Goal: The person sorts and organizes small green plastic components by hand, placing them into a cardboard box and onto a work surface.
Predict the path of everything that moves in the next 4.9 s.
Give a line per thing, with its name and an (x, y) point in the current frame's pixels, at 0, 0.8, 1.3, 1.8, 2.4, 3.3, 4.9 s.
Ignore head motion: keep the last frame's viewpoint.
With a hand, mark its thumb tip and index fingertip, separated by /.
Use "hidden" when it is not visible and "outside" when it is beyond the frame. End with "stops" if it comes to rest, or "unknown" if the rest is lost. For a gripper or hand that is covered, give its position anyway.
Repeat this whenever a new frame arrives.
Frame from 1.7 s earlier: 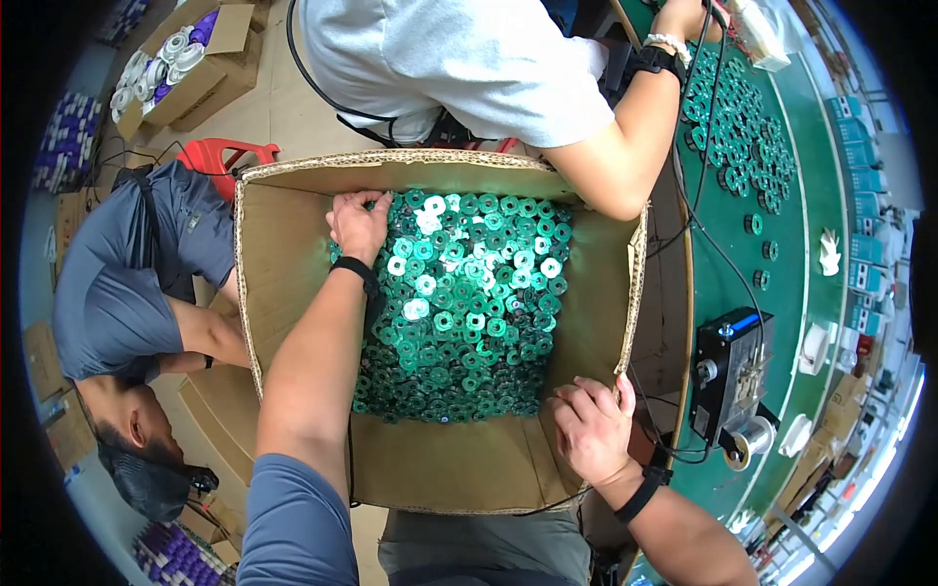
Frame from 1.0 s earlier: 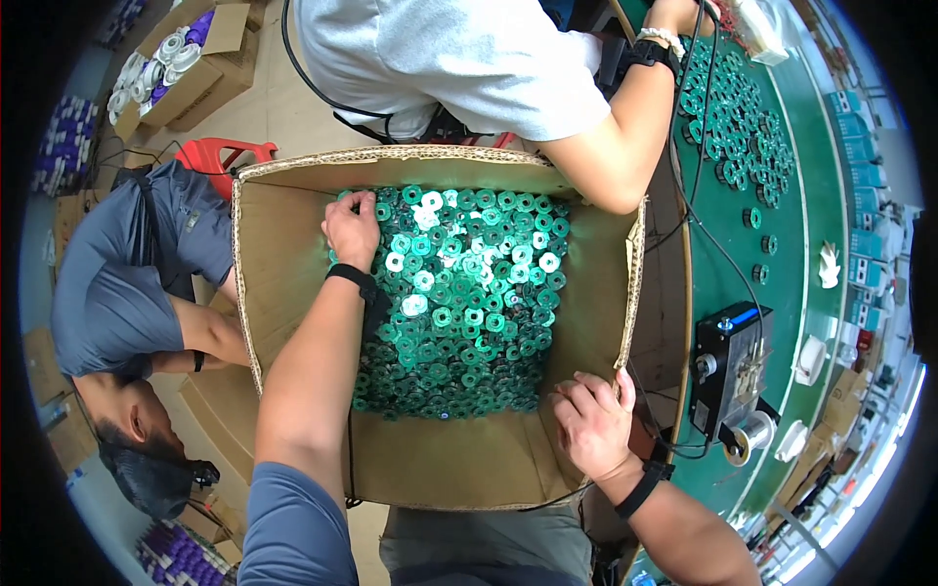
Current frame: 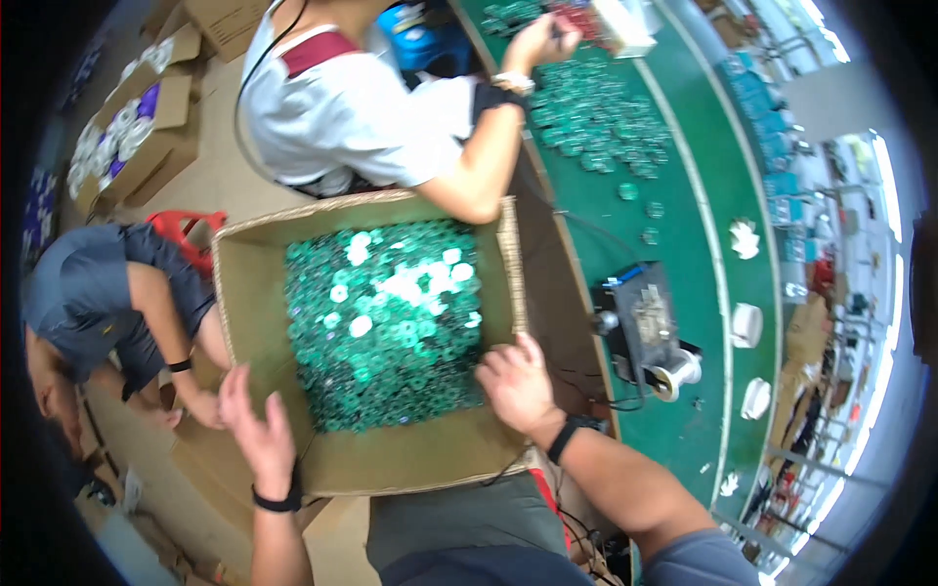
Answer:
bunch of green ring components: hidden hidden hidden hidden (591, 178) (599, 175) (361, 446)
bunch of green ring components: hidden hidden hidden (636, 174) (638, 177) (637, 176) (670, 456)
left hand: (269, 401)/(243, 367) (438, 425)/(439, 352) (596, 209)/(599, 172) (588, 201)/(591, 160) (582, 200)/(600, 161) (595, 194)/(608, 181) (376, 459)/(361, 418)
right hand: (489, 383)/(485, 376) (804, 298)/(800, 251) (655, 206)/(653, 179) (633, 201)/(629, 171) (630, 204)/(632, 168) (637, 200)/(630, 178) (666, 488)/(665, 471)

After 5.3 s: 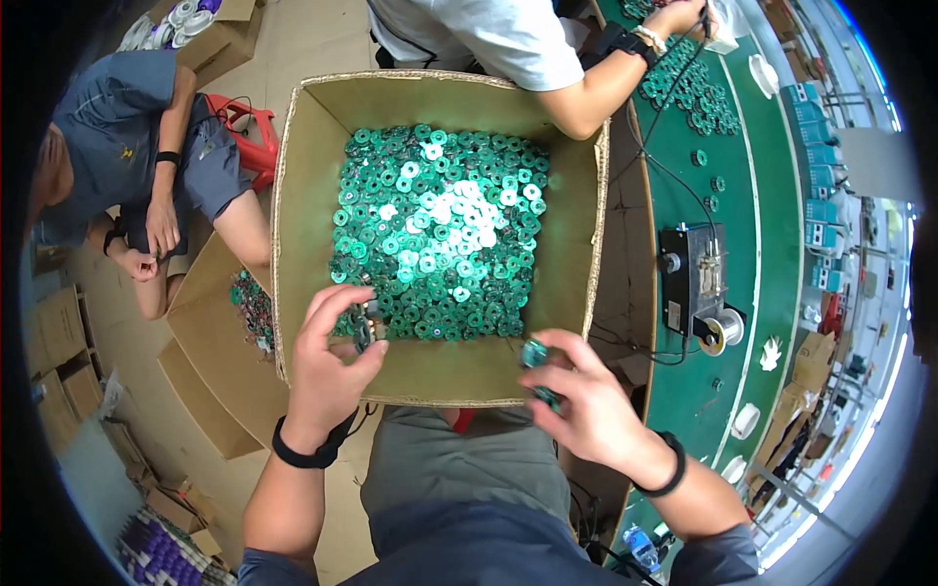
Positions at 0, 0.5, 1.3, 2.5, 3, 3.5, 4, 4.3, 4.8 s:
bunch of green ring components: (363, 324) (324, 385) (324, 384) (357, 227) (366, 219) (356, 214) hidden hidden hidden
bunch of green ring components: (539, 374) (441, 294) (417, 290) hidden hidden hidden hidden hidden hidden
left hand: (377, 345)/(371, 294) (342, 409)/(314, 363) (342, 408)/(319, 364) (368, 238)/(368, 207) (370, 231)/(367, 195) (370, 221)/(349, 188) (377, 221)/(364, 187) (362, 191)/(378, 191) (269, 291)/(258, 265)
right hand: (537, 403)/(527, 382) (439, 315)/(429, 297) (422, 316)/(406, 295) (531, 383)/(528, 356) (531, 387)/(523, 359) (534, 377)/(526, 352) (534, 377)/(528, 349) (534, 377)/(528, 348) (523, 373)/(520, 344)

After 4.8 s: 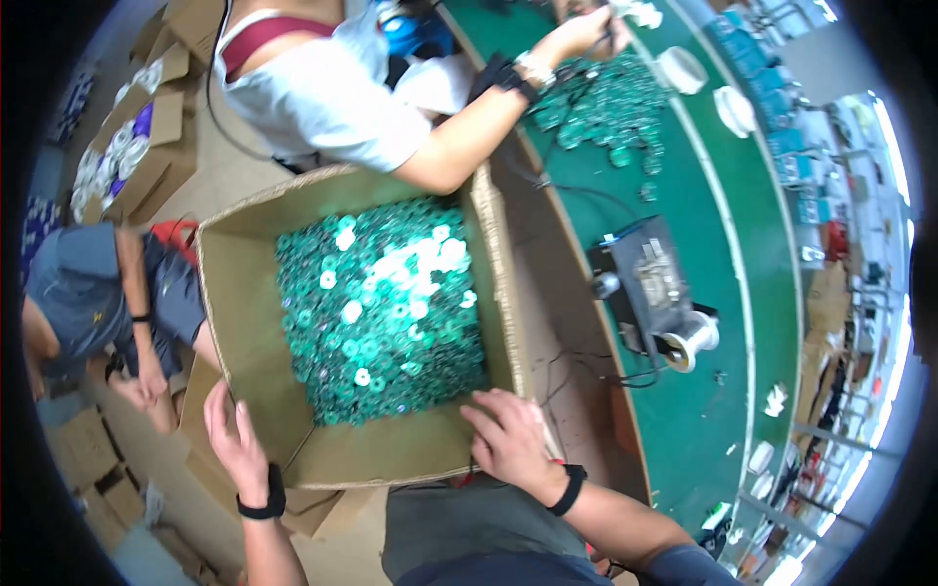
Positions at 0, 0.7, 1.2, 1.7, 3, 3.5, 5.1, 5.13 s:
left hand: (239, 406)/(224, 386) (267, 499)/(248, 466) outside/(340, 566) (444, 573)/(420, 542) (606, 199)/(609, 148) (607, 205)/(612, 149) (598, 198)/(607, 168) (598, 199)/(607, 168)
right hand: (481, 435)/(466, 411) (815, 425)/(832, 380) (685, 162)/(685, 128) (625, 161)/(625, 146) (631, 201)/(626, 141) (640, 214)/(632, 151) (642, 188)/(635, 168) (642, 189)/(635, 168)

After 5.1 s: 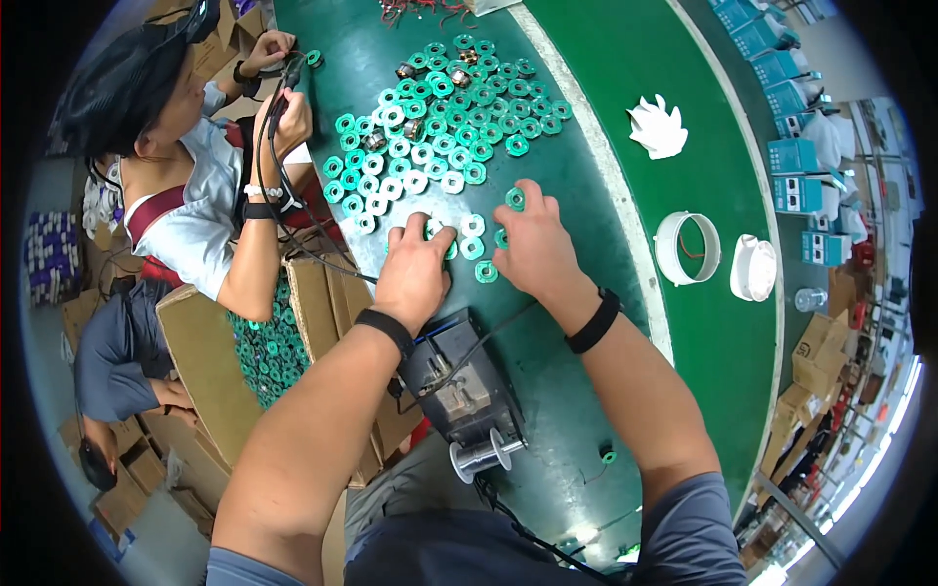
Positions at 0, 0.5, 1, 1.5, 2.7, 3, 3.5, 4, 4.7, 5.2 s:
bunch of green ring components: (438, 234) (374, 290) (232, 421) (258, 383) hidden hidden hidden hidden hidden hidden
bunch of green ring components: (509, 215) (532, 216) (634, 348) (597, 537) (267, 419) (284, 350) (243, 311) (245, 304) (249, 293) hidden
left hand: (434, 274)/(452, 233) (389, 308)/(372, 261) (242, 433)/(228, 408) (271, 392)/(260, 373) (225, 411)/(193, 392) (238, 409)/(211, 384) (236, 405)/(213, 388) stops
right hand: (508, 249)/(500, 224) (522, 248)/(524, 216) (616, 362)/(623, 330) (593, 549)/(617, 519) (270, 440)/(264, 410) (276, 360)/(279, 339) (244, 327)/(244, 306) (252, 299)/(244, 278) (256, 303)/(243, 288) (248, 301)/(243, 291)

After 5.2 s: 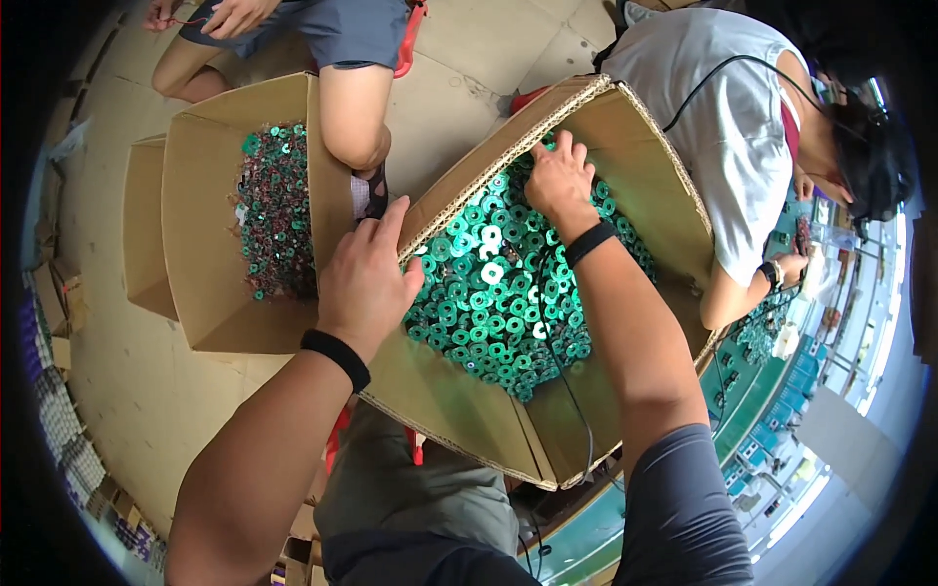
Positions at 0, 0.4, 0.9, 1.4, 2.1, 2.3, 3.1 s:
right hand: (543, 177)/(537, 155) (539, 158)/(537, 140) (549, 168)/(554, 160) (543, 166)/(553, 157) (555, 165)/(560, 158) (530, 245)/(538, 236) (535, 247)/(545, 231)

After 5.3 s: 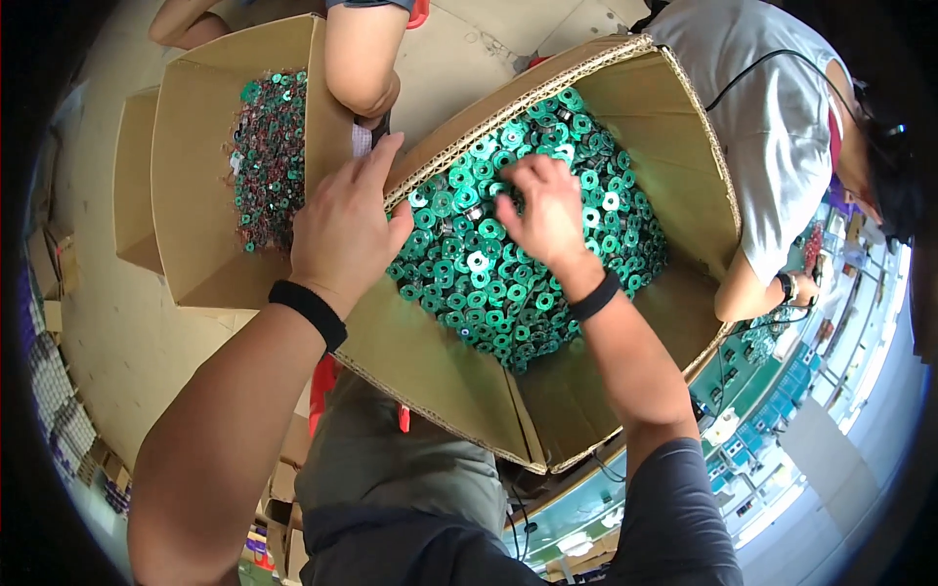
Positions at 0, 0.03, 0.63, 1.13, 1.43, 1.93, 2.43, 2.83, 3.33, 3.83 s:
right hand: (510, 191)/(518, 173) (498, 204)/(506, 185) (454, 248)/(448, 224) (401, 245)/(393, 235) (447, 268)/(444, 250) (497, 268)/(492, 244) (428, 259)/(420, 236) (432, 231)/(441, 216) (440, 232)/(452, 221) (448, 235)/(454, 220)

